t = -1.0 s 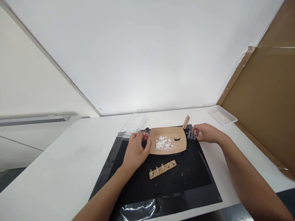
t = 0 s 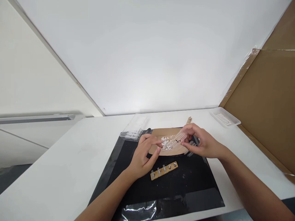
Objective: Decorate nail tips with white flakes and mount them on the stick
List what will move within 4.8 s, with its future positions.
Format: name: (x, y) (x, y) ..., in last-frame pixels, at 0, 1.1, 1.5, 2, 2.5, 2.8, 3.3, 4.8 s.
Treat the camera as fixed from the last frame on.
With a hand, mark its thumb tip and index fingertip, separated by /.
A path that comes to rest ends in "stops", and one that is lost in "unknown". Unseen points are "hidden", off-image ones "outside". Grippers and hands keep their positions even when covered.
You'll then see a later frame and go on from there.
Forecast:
strip of clear nail tips: (177, 140) (167, 142) (162, 138) (162, 137) (162, 135) (164, 138) (166, 140) (166, 143)
left hand: (158, 148)/(162, 143) (157, 143)/(156, 144) (150, 138)/(151, 139) (150, 138)/(152, 139) (150, 137)/(151, 139) (153, 138)/(154, 139) (159, 143)/(157, 143) (161, 144)/(159, 143)
right hand: (183, 144)/(180, 132) (176, 150)/(174, 135) (177, 142)/(175, 133) (177, 140)/(177, 129) (174, 145)/(178, 123) (171, 143)/(173, 133) (169, 147)/(169, 140) (170, 146)/(168, 143)

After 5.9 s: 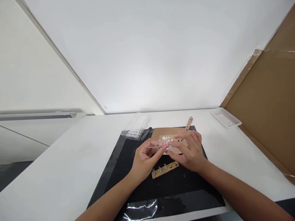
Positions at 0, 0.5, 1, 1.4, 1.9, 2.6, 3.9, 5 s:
left hand: (165, 147)/(162, 148) (165, 147)/(160, 150) (163, 146)/(156, 150) (164, 147)/(155, 153) (164, 147)/(155, 153) (164, 147)/(155, 153) (164, 148)/(156, 153) (162, 153)/(159, 160)
right hand: (169, 147)/(171, 143) (169, 146)/(171, 143) (167, 151)/(168, 145) (169, 147)/(169, 145) (172, 145)/(170, 148) (173, 145)/(173, 146) (171, 145)/(173, 145) (171, 151)/(175, 160)

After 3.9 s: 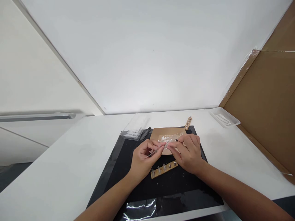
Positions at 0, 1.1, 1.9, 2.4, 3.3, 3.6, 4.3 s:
left hand: (162, 148)/(155, 153) (161, 153)/(157, 159) (163, 153)/(160, 157) (159, 146)/(153, 151) (162, 147)/(156, 152) stops
right hand: (169, 145)/(171, 145) (170, 151)/(173, 160) (169, 148)/(166, 157) (168, 150)/(167, 158) (175, 145)/(181, 151) (171, 146)/(177, 153) (171, 147)/(178, 155)

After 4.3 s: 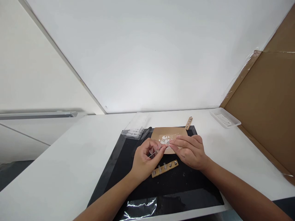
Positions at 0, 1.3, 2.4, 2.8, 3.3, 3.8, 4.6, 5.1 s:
strip of clear nail tips: (166, 145) (162, 146) (161, 144) (161, 144) (161, 144) (160, 143) stops
left hand: (164, 148)/(157, 151) (168, 150)/(167, 147) (166, 148)/(164, 151) (166, 149)/(163, 154) (167, 147)/(166, 150) (165, 146)/(166, 146) (160, 142)/(160, 142) (163, 142)/(161, 142)
right hand: (172, 147)/(179, 155) (171, 147)/(181, 153) (169, 149)/(172, 152) (170, 150)/(171, 156) (170, 152)/(175, 160) (171, 148)/(180, 157) (180, 137)/(191, 146) (179, 133)/(188, 136)

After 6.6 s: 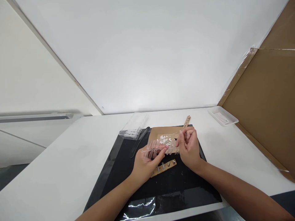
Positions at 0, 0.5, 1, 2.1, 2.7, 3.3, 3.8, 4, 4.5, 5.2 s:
strip of clear nail tips: (162, 147) (168, 141) (207, 110) hidden hidden hidden hidden hidden hidden hidden
clear nail tip: hidden hidden hidden (165, 145) (166, 147) (165, 145) (163, 143) (166, 146) (179, 172) (177, 170)
clear nail tip: hidden hidden hidden (171, 140) (168, 146) (181, 132) (178, 128) (176, 127) (174, 131) (174, 132)
left hand: (166, 149)/(166, 149) (167, 153)/(164, 142) (161, 147)/(161, 142) (162, 148)/(166, 143) (163, 147)/(166, 145) (161, 146)/(165, 146) (161, 143)/(163, 142) (164, 147)/(166, 147) (174, 168)/(176, 168) (167, 157)/(170, 157)
right hand: (181, 132)/(186, 138) (185, 127)/(190, 133) (220, 108)/(224, 112) (173, 141)/(183, 139) (169, 148)/(181, 145) (185, 129)/(183, 137) (182, 128)/(178, 130) (181, 128)/(175, 128) (178, 132)/(172, 130) (177, 133)/(174, 133)

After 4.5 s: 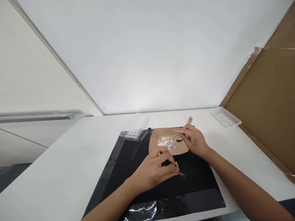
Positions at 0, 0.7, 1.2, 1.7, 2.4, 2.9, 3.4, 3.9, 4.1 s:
black nail file: (141, 144) (141, 144) (141, 144) (143, 137) (139, 133) (157, 134) (165, 139) stops
left hand: (176, 172)/(178, 171) (169, 160)/(172, 160) (141, 139)/(138, 142) (138, 145)/(134, 150) (137, 140)/(134, 143) (154, 141)/(155, 140) (162, 147)/(166, 141) (163, 148)/(168, 144) (163, 149)/(168, 144)
right hand: (180, 134)/(174, 132) (179, 135)/(176, 134) (180, 134)/(178, 135) (180, 134)/(178, 136) (180, 133)/(180, 136) (179, 134)/(179, 137) (179, 134)/(179, 137) stops

